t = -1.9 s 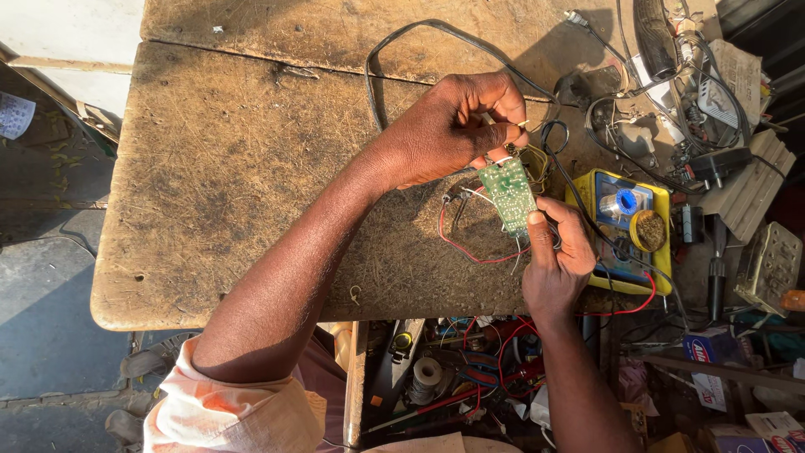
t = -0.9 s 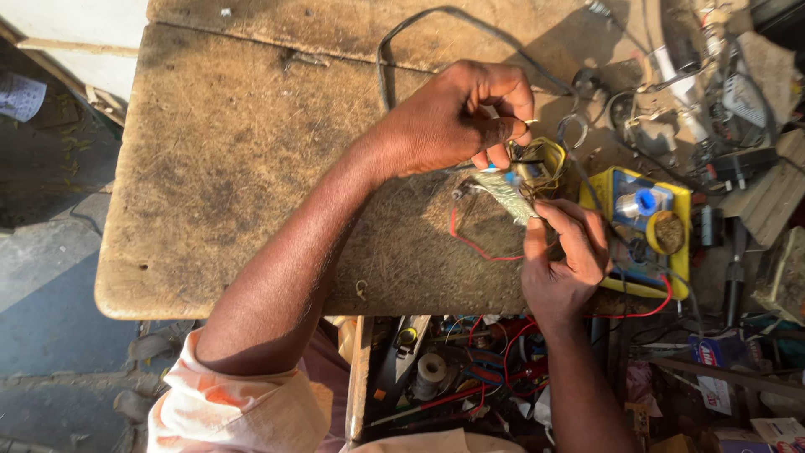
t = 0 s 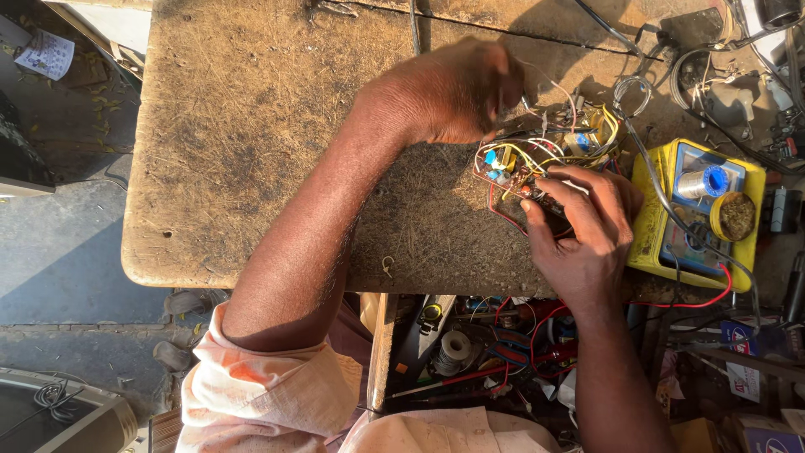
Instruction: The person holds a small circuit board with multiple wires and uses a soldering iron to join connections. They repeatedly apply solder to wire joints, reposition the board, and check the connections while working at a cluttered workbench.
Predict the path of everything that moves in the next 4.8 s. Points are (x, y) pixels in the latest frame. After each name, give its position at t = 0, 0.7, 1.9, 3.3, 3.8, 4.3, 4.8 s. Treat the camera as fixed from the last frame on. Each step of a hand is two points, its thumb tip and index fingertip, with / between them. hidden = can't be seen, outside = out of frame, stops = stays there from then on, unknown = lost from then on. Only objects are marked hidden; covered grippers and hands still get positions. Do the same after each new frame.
small green circuit board with wires: (526, 180) (529, 184) (582, 167) (586, 168) (588, 170) (571, 172) (536, 181)
left hand: (491, 124)/(511, 106) (498, 146)/(508, 126) (558, 119)/(575, 90) (556, 119)/(579, 83) (561, 119)/(580, 87) (553, 121)/(573, 81) (520, 140)/(561, 102)
right hand: (530, 201)/(541, 184) (531, 205)/(548, 183) (608, 182)/(616, 166) (612, 183)/(620, 167) (614, 186)/(620, 172) (565, 200)/(581, 191) (533, 207)/(534, 208)

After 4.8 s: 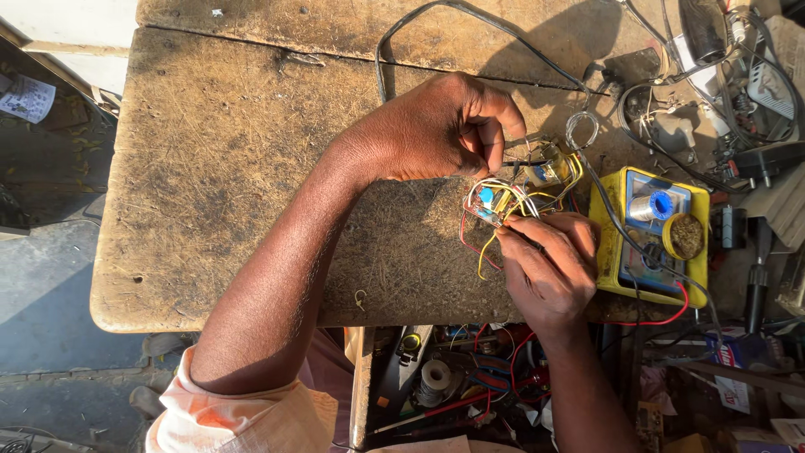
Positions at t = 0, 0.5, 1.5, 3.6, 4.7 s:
small green circuit board with wires: (503, 209) (497, 208) (494, 208) (520, 210) (508, 226)
left hand: (484, 172)/(519, 136) (469, 157)/(518, 144) (471, 168)/(513, 132) (498, 165)/(522, 151) (458, 249)/(518, 172)

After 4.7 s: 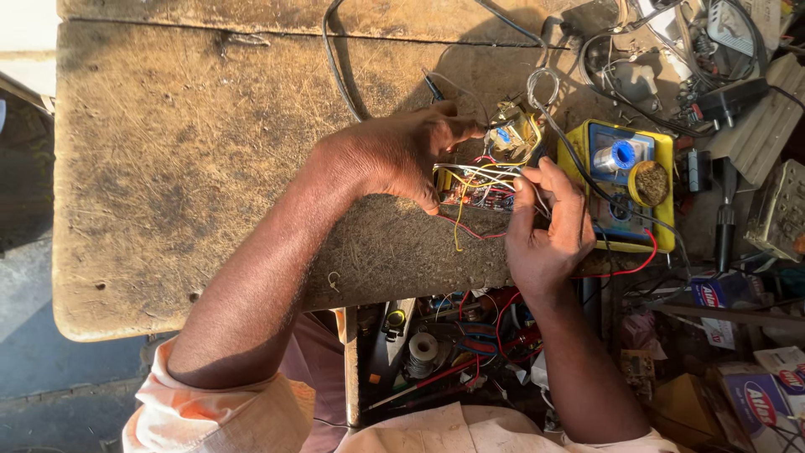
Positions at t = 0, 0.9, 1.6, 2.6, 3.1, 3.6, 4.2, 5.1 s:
small green circuit board with wires: (482, 194) (491, 122) (463, 107) (452, 127) (446, 135) (439, 157) (440, 158) (436, 151)
left hand: (433, 222)/(486, 137) (473, 59)/(443, 37) (438, 47)/(424, 39) (428, 73)/(421, 47) (419, 88)/(421, 51) (405, 127)/(417, 63) (400, 148)/(439, 70) (399, 142)/(436, 79)
right hand: (521, 183)/(546, 160) (441, 227)/(465, 190) (624, 211)/(618, 202) (476, 231)/(469, 184) (481, 243)/(451, 184) (512, 264)/(506, 249) (518, 205)/(525, 178) (566, 174)/(571, 164)

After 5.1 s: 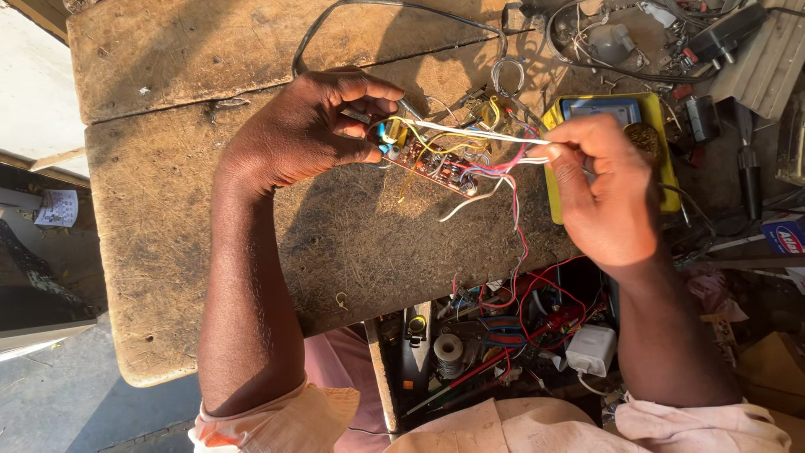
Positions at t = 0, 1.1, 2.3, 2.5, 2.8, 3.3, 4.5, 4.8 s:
small green circuit board with wires: (425, 159) (427, 167) (434, 188) (437, 189) (446, 196) (453, 198) stops
left hand: (384, 159)/(403, 94) (380, 162)/(400, 124) (389, 196)/(403, 153) (382, 188)/(402, 154) (390, 190)/(409, 152) (401, 195)/(427, 153) (407, 199)/(431, 168) (407, 197)/(431, 164)
right hand: (554, 154)/(556, 143) (601, 204)/(597, 156) (477, 220)/(486, 196) (468, 207)/(483, 192) (473, 219)/(475, 201) (465, 250)/(450, 243) stops

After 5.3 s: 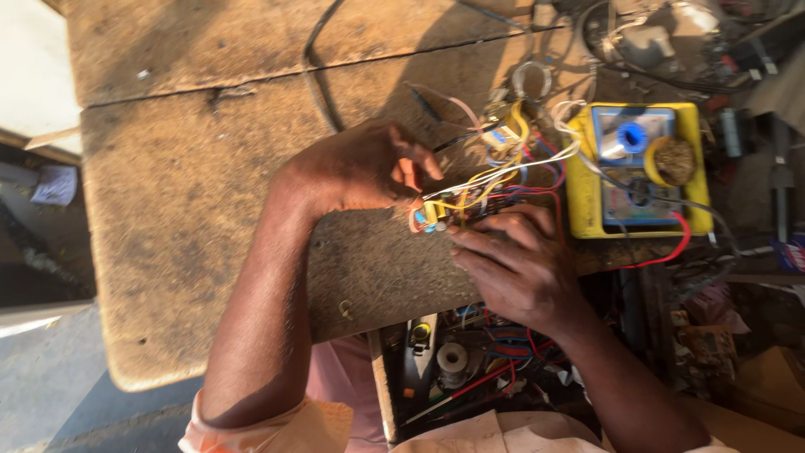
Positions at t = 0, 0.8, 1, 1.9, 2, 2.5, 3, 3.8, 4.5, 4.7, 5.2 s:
small green circuit board with wires: (459, 211) (457, 214) (457, 209) (462, 198) (464, 199) (472, 196) (468, 195) (464, 190) (478, 180) stops
left hand: (423, 203)/(430, 181) (456, 190)/(450, 187) (440, 172)/(450, 164) (453, 161)/(456, 149) (456, 154)/(455, 137) (426, 79)/(422, 61) (456, 213)/(449, 196) (472, 130)/(472, 118) (469, 116)/(479, 105) (470, 127)/(482, 113) (458, 153)/(466, 140)
right hand: (470, 263)/(459, 254) (461, 268)/(450, 255) (461, 267)/(451, 254) (470, 268)/(459, 255) (470, 264)/(460, 250) (480, 252)/(467, 241) (471, 205)/(477, 196) (464, 218)/(465, 193) (490, 193)/(483, 182) (501, 179)/(497, 169) (502, 169)/(499, 158)

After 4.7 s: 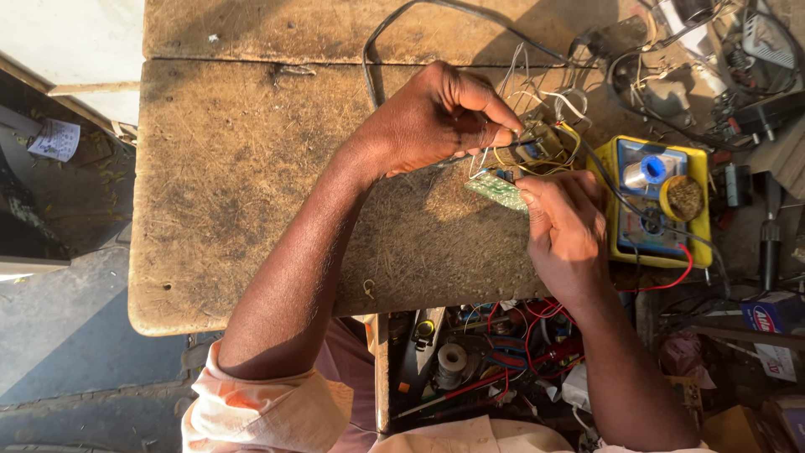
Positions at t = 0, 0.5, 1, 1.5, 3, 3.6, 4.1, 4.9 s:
small green circuit board with wires: (506, 193) (504, 192) (502, 191) (502, 193) (505, 202) (520, 198) (526, 196) (530, 197)
soldering iron: (771, 232) (771, 232) (771, 232) (771, 232) hidden (783, 242) (724, 244) (564, 250)
left hand: (507, 138)/(519, 128) (489, 162)/(498, 152) (481, 162)/(487, 156) (478, 169)/(483, 160) (452, 179)/(461, 165) (466, 171)/(473, 162) (485, 165)/(486, 158) (486, 165)/(489, 159)
right hand: (523, 192)/(522, 183) (524, 185)/(522, 175) (524, 183)/(522, 174) (521, 183)/(521, 174) (692, 231)/(718, 222) (773, 278)/(794, 278) outside (590, 278)/(613, 270)

